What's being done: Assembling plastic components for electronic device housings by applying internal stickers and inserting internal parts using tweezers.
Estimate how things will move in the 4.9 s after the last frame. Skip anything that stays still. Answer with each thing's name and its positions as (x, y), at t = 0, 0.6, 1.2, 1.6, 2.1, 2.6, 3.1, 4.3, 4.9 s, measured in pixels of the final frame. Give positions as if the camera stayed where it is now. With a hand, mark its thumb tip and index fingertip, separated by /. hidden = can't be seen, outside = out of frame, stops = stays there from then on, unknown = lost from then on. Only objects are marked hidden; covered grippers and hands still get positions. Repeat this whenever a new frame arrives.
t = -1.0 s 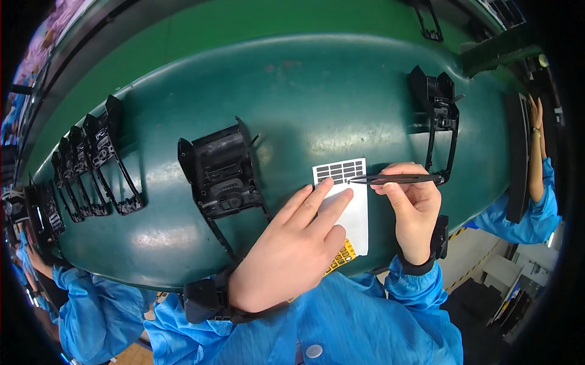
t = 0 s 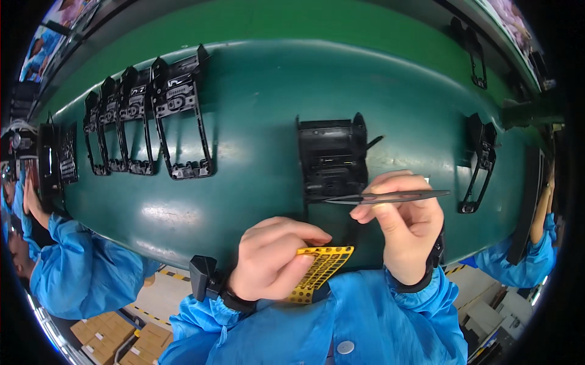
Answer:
black tweezers: (388, 197) (370, 195) (362, 234) (411, 217) (312, 232) (303, 240) (338, 231) (343, 232) (360, 216)
yellow sticker sheet: (318, 270) (327, 257) (317, 265) (316, 266) (292, 260) (283, 275) (277, 259) stops
left hand: (311, 255)/(302, 255) (316, 254)/(304, 255) (312, 252)/(307, 251) (311, 250)/(314, 243) (270, 228)/(278, 217) (263, 232)/(266, 229) (285, 244)/(282, 234) (284, 251)/(278, 238) (289, 247)/(276, 239)
right hand: (378, 206)/(380, 188) (364, 201)/(365, 184) (337, 225)/(346, 211) (380, 215)/(388, 203) (292, 242)/(298, 218) (284, 248)/(292, 230) (295, 243)/(300, 234) (302, 248)/(308, 240) (339, 223)/(325, 225)

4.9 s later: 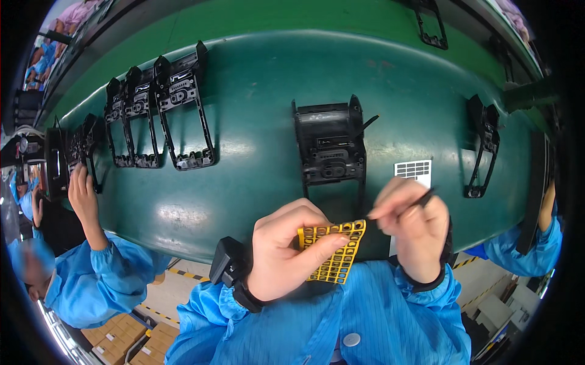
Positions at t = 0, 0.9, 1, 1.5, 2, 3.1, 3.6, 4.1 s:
black tweezers: (416, 203) (421, 201) (421, 201) (418, 202) (414, 198) (389, 161) stops
yellow sticker sheet: (333, 251) (323, 255) (323, 255) (323, 255) (317, 252) (316, 242) stops
small black sticker: hidden hidden hidden hidden (351, 221) (336, 175) stops
left hand: (341, 241)/(328, 234) (333, 233)/(333, 224) (335, 233)/(333, 224) (336, 234)/(333, 225) (323, 231)/(323, 220) (324, 233)/(326, 225) stops
right hand: (398, 211)/(381, 216) (424, 213)/(427, 184) (424, 212)/(425, 185) (420, 210)/(420, 187) (415, 200)/(419, 179) (389, 165)/(390, 148) stops

